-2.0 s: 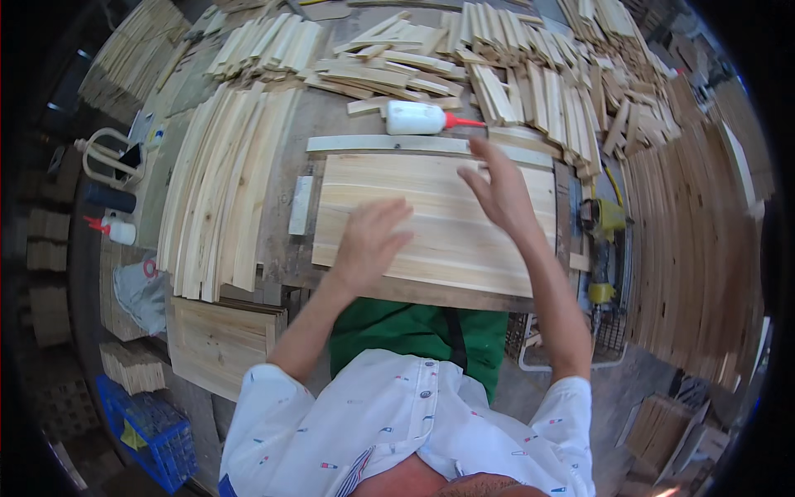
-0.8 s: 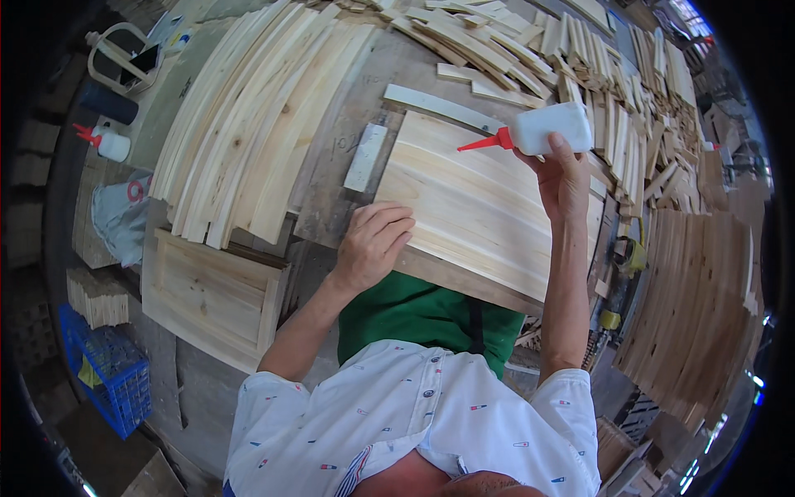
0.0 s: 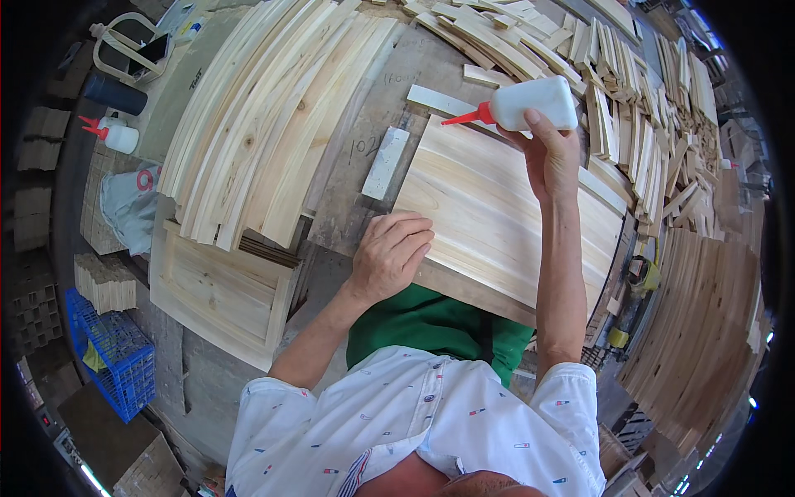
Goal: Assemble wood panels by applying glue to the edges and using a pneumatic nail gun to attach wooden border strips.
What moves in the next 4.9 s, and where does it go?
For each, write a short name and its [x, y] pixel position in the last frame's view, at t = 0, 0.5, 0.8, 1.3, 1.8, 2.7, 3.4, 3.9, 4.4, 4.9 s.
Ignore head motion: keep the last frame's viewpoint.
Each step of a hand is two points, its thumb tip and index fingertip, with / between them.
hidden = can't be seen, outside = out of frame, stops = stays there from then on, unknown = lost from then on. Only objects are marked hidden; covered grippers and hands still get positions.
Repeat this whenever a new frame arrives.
white glue bottle with red nozzle: [527, 106] [514, 98] [517, 102] [588, 155] [651, 225] [655, 288] [641, 341] [653, 310] [656, 283] [637, 347]
left hand: [427, 244]/[430, 234] [426, 244]/[430, 234] [425, 243]/[428, 234] [422, 240]/[425, 233] [413, 237]/[419, 230] [409, 232]/[415, 225] stops
right hand: [527, 111]/[535, 87] [506, 99]/[525, 82] [510, 100]/[528, 85] [582, 150]/[595, 141] [648, 219]/[657, 216] [653, 280]/[659, 280] [643, 343]/[646, 329] [654, 313]/[660, 299] [656, 277]/[662, 277] [640, 345]/[645, 339]

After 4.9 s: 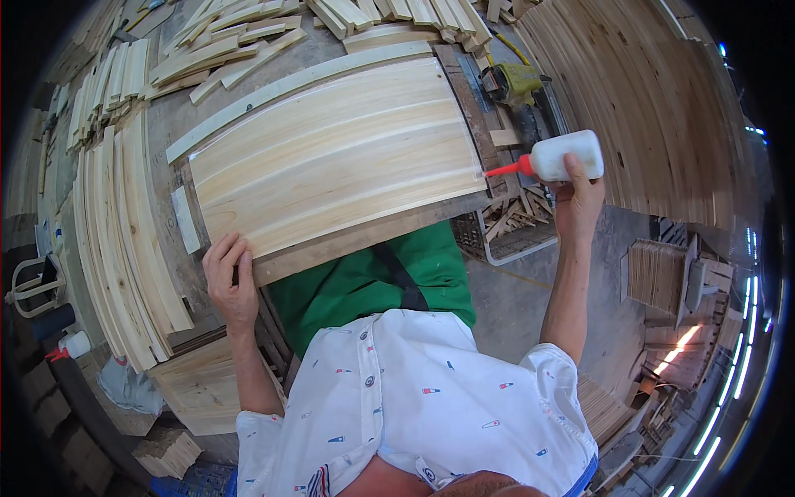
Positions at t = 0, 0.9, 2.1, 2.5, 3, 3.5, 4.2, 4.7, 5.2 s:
white glue bottle with red nozzle: [563, 158] [210, 109] [262, 213] [405, 181] [550, 176] [453, 148] [285, 61] [282, 52] [282, 52]
left hand: [244, 253]/[242, 243] [236, 272]/[227, 260] [224, 269]/[220, 262] [220, 271]/[217, 265] [209, 286]/[209, 277] [339, 246]/[339, 222] [285, 81]/[283, 40] [153, 170]/[144, 157] [116, 227]/[109, 223]
right hand: [568, 153]/[574, 142] [209, 107]/[231, 73] [274, 215]/[289, 161] [410, 189]/[432, 141] [548, 180]/[568, 160] [475, 148]/[462, 131] [383, 205]/[366, 195] [397, 210]/[382, 201] [383, 217]/[370, 209]

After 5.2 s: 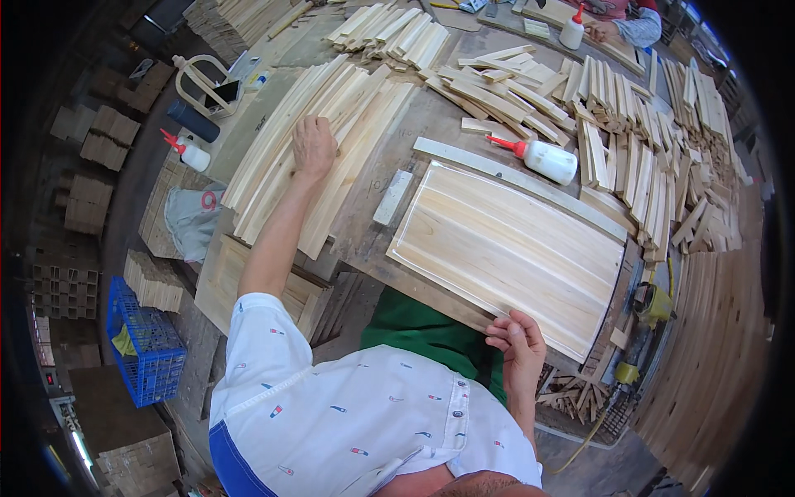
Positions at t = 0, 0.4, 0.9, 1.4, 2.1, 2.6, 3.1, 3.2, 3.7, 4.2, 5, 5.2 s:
olive-green pneumatic nail gun: [648, 317] [648, 317] [648, 317] [648, 317] [648, 317] [649, 310] [657, 273] [655, 270] [655, 267] [613, 236] [513, 177] [543, 190]
long knotted wooden strip: [318, 149] [448, 251] [505, 265] [510, 194] [506, 194] [519, 198] [517, 199] [516, 201] [521, 197] [518, 192] [529, 192] [525, 195]
left hand: [326, 134]/[324, 125] [441, 261]/[475, 248] [542, 303]/[564, 290] [544, 217]/[556, 209] [547, 211]/[556, 206] [554, 214]/[561, 212] [554, 219]/[563, 212] [553, 219]/[564, 212] [514, 196]/[528, 182] [425, 163]/[426, 155] stops
right hand: [515, 324]/[510, 311] [541, 282]/[529, 266] [594, 313]/[587, 299] [586, 337]/[581, 324] [611, 362]/[611, 349] [643, 330]/[665, 320] [654, 279]/[654, 284] [651, 278]/[650, 284] [651, 274]/[649, 280] [610, 243]/[613, 247] [504, 187]/[511, 193] [536, 202]/[541, 212]

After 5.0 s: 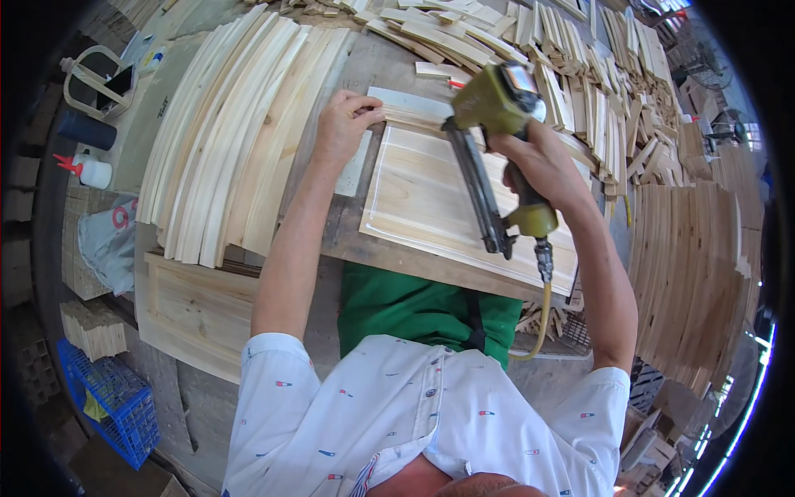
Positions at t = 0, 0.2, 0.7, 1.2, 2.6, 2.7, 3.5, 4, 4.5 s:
olive-green pneumatic nail gun: [499, 128] [529, 140] [589, 182] [585, 184] [583, 182] [583, 182] [615, 217] [623, 255] [621, 254]
left hand: [380, 115]/[377, 104] [381, 114]/[379, 104] [374, 114]/[372, 104] [373, 116]/[371, 106] [366, 169]/[360, 160] [367, 171]/[359, 163] [382, 165]/[370, 141] [563, 143]/[575, 133] [572, 157]/[576, 154]
right hand: [496, 140]/[497, 145] [528, 154]/[528, 163] [588, 190]/[584, 197] [583, 191]/[584, 198] [584, 187]/[583, 194] [585, 186]/[582, 193] [612, 224]/[609, 230] [620, 261]/[616, 261] [619, 262]/[615, 263]

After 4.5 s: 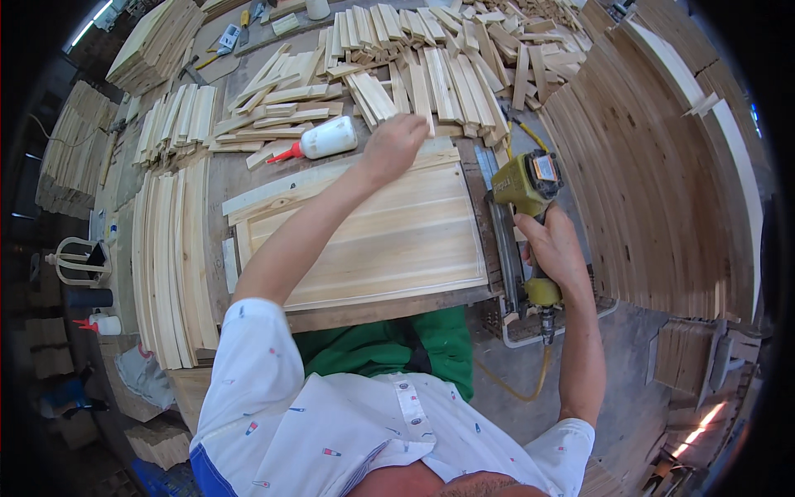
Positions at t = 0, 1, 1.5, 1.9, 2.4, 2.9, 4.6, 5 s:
olive-green pneumatic nail gun: [527, 203] [527, 199] [528, 198] [529, 198] [500, 156] [527, 251] [539, 281] [539, 273]
short wooden strip: [420, 99] [448, 214] [468, 216] stops
long plain wooden strip: hidden hidden hidden hidden hidden hidden [191, 221] [276, 247]
left hand: [420, 138]/[423, 131] [441, 226]/[434, 204] [474, 262]/[465, 221] [475, 274]/[467, 224] [478, 273]/[464, 210] [482, 269]/[467, 206] [198, 201]/[185, 193] [298, 247]/[293, 219]
right hand: [521, 216]/[528, 216] [521, 211]/[529, 218] [521, 212]/[526, 217] [524, 211]/[528, 217] [495, 170]/[498, 177] [524, 266]/[530, 267] [538, 290]/[542, 289] [535, 285]/[539, 286]

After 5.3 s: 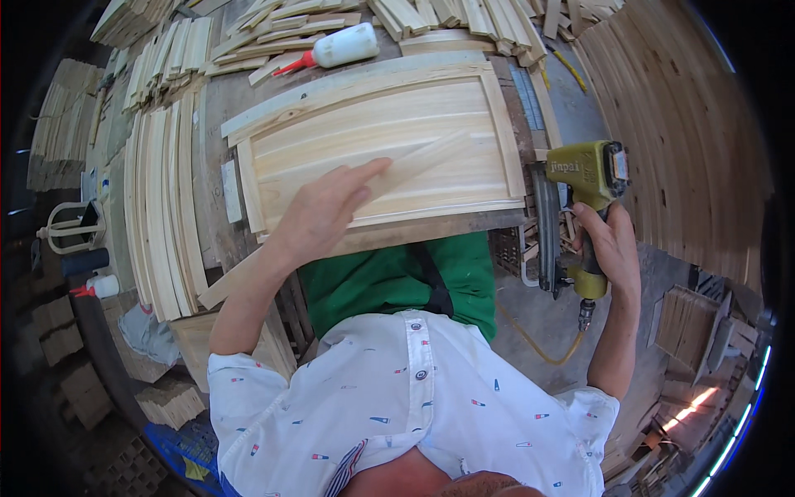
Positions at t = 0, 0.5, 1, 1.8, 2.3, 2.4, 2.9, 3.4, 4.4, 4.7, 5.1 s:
olive-green pneumatic nail gun: [584, 194] [582, 191] [587, 193] [580, 226] [577, 228] [577, 227] [591, 163] [591, 173] [581, 154] [412, 95] [240, 117]
long plain wooden strip: [333, 207] [362, 234] [388, 223] [389, 217] [389, 217] [389, 216] [386, 218] [369, 226] [339, 224] [326, 223] [322, 228]
left hand: [370, 198]/[380, 160] [418, 234]/[432, 212] [432, 226]/[447, 206] [441, 220]/[456, 200] unknown
right hand: [580, 203]/[582, 208] [582, 200]/[584, 210] [582, 202]/[584, 203] [574, 245]/[579, 244] [570, 245]/[575, 245] [572, 243]/[577, 244] [595, 165]/[590, 183] [600, 168]/[594, 182] [582, 159]/[586, 171] [413, 104]/[433, 106] [239, 130]/[258, 123]

